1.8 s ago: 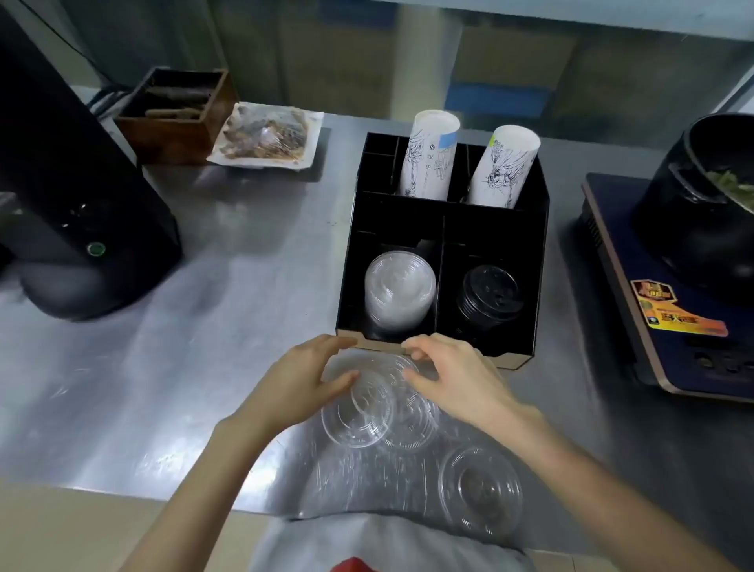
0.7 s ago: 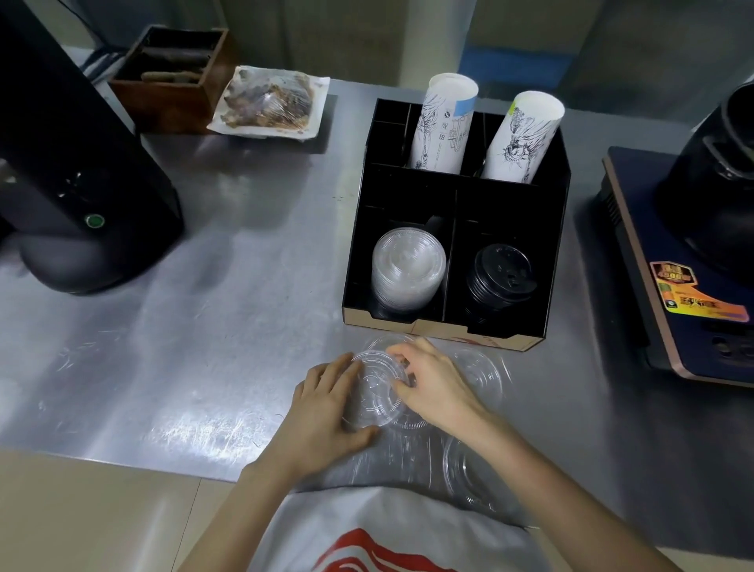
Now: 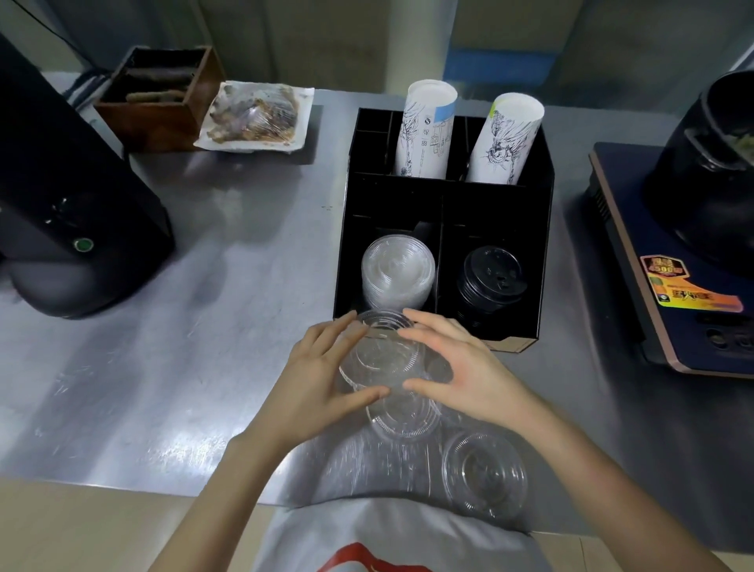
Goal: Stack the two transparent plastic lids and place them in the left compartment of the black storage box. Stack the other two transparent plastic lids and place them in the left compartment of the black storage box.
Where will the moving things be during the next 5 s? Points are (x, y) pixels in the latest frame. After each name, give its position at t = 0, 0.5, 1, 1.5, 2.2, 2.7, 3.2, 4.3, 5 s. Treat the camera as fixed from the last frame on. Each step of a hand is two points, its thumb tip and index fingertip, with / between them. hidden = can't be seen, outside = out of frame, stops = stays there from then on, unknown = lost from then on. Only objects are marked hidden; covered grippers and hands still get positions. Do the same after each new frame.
transparent plastic lid: (379, 349) (397, 282) (400, 259) (401, 260) (401, 263) (401, 263) (401, 263) hidden hidden
transparent plastic lid: (388, 371) (388, 371) (388, 371) (388, 371) (388, 371) (390, 376) (388, 370) (401, 263) (400, 264)
left hand: (391, 391)/(372, 324) (397, 317)/(389, 271) (401, 293)/(398, 261) (403, 293)/(398, 262) (391, 360)/(394, 329) (391, 409)/(370, 343) (393, 407)/(373, 346) (400, 296)/(383, 251) (395, 298)/(379, 255)
right hand: (398, 382)/(393, 328) (410, 313)/(411, 267) (414, 290)/(406, 256) (418, 290)/(408, 259) (417, 361)/(407, 329) (397, 403)/(395, 349) (404, 399)/(403, 349) (420, 295)/(419, 258) (419, 290)/(419, 257)

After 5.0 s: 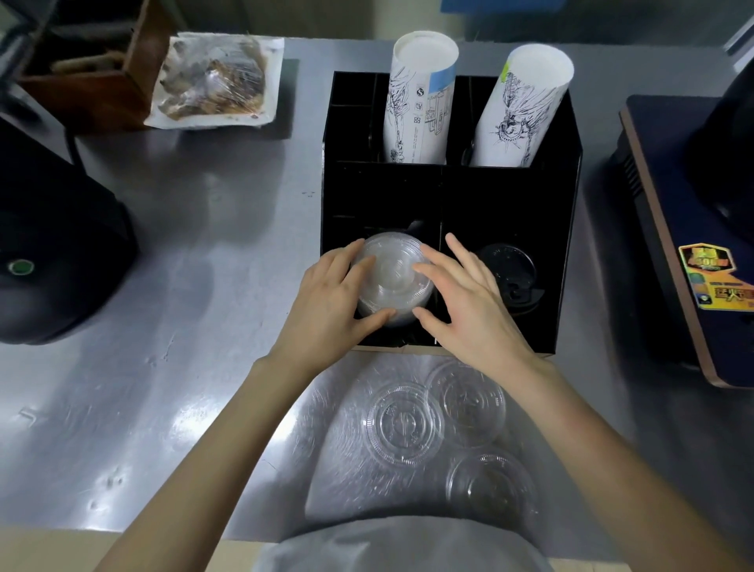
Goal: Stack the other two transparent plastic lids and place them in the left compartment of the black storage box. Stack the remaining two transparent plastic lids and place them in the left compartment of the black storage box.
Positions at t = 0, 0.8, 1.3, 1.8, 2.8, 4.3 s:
transparent plastic lid: (465, 402) (465, 402) (465, 402) (465, 402) (461, 405) (392, 282)
left hand: (388, 313)/(367, 262) (383, 351)/(382, 307) (410, 410)/(414, 365) (449, 450)/(441, 373) (431, 453)/(417, 370) (380, 322)/(361, 263)
right hand: (415, 304)/(414, 263) (421, 349)/(417, 299) (447, 411)/(445, 362) (452, 443)/(460, 380) (443, 441)/(451, 380) (388, 323)/(392, 271)

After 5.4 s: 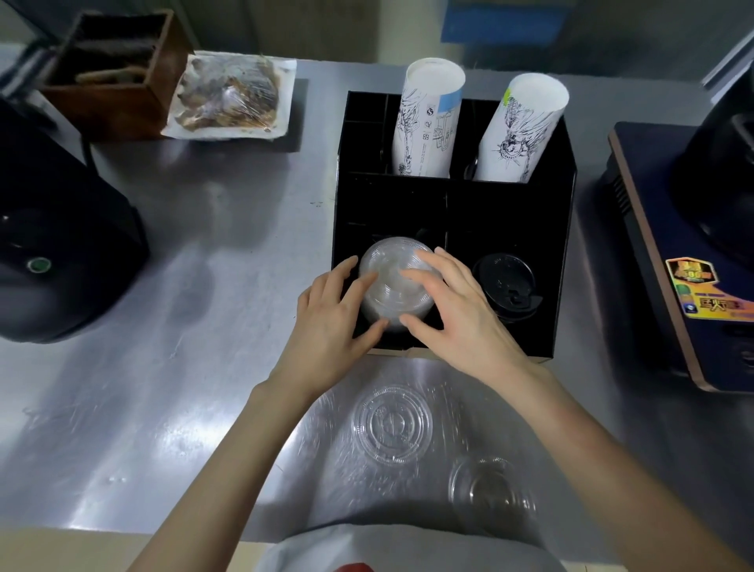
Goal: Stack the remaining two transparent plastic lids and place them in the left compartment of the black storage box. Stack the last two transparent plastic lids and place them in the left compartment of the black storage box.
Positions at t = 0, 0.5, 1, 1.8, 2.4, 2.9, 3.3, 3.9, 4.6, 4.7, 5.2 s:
transparent plastic lid: (392, 426) (392, 426) (392, 423) (395, 422) (399, 403) (405, 353) (406, 319) (402, 279) stops
left hand: (382, 323)/(372, 274) (377, 369)/(380, 339) (392, 470)/(382, 415) (388, 467)/(384, 413) (397, 452)/(395, 404) (402, 405)/(396, 355) (403, 369)/(396, 320) (392, 320)/(389, 277) (388, 320)/(387, 278) (389, 319)/(388, 278) (389, 318)/(387, 270)
right hand: (403, 314)/(403, 269) (416, 358)/(412, 319) (411, 453)/(403, 405) (417, 449)/(403, 410) (424, 436)/(416, 409) (433, 386)/(425, 359) (438, 346)/(429, 323) (433, 313)/(424, 285) (428, 312)/(418, 287) (427, 313)/(418, 288) (431, 313)/(420, 282)

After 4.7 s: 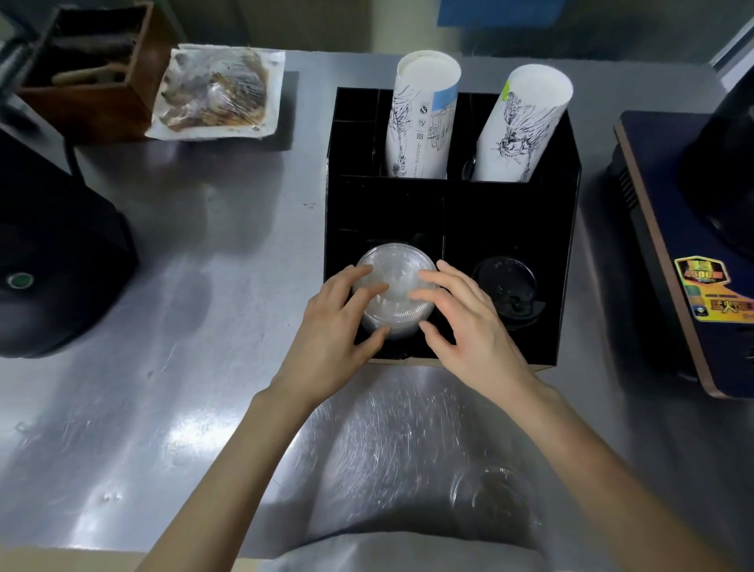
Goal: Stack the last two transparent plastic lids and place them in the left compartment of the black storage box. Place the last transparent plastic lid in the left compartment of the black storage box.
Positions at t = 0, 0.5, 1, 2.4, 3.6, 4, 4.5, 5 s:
transparent plastic lid: (495, 506) (495, 506) (495, 506) (490, 495) (424, 411) (409, 352) (395, 289) (396, 281)
left hand: (385, 329)/(383, 286) (385, 329)/(381, 279) (402, 372)/(404, 321) (474, 533)/(478, 461) (422, 476)/(413, 402) (403, 412)/(393, 339) (392, 333)/(379, 276) (391, 323)/(380, 269)
right hand: (424, 321)/(414, 296) (428, 323)/(417, 291) (465, 376)/(451, 341) (486, 547)/(490, 475) (463, 454)/(455, 433) (455, 387)/(439, 368) (443, 319)/(426, 305) (433, 310)/(420, 299)

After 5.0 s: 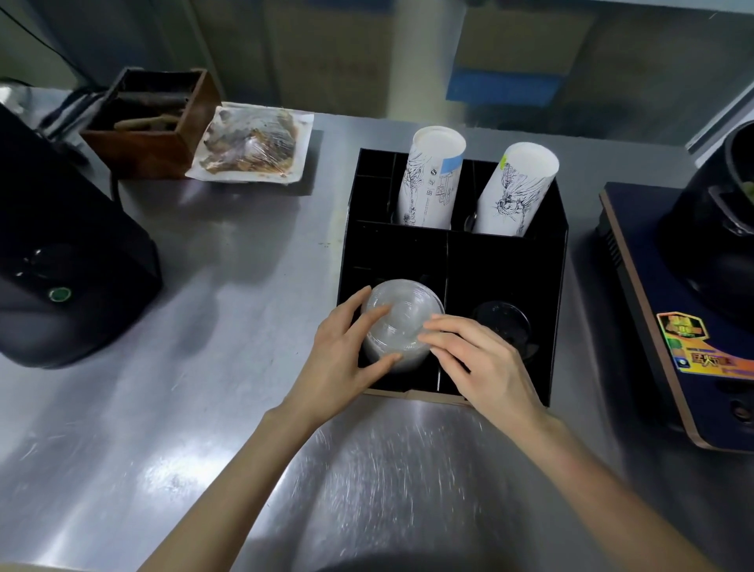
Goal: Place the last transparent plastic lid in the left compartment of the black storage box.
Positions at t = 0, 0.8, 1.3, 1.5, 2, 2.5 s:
left hand: (396, 354)/(389, 304) (394, 362)/(383, 314) (383, 365)/(377, 322) (383, 359)/(379, 315) (386, 363)/(384, 322) (398, 366)/(386, 314)
right hand: (435, 344)/(423, 333) (422, 356)/(420, 344) (418, 360)/(417, 344) (419, 357)/(418, 341) (416, 360)/(414, 338) (412, 357)/(412, 327)

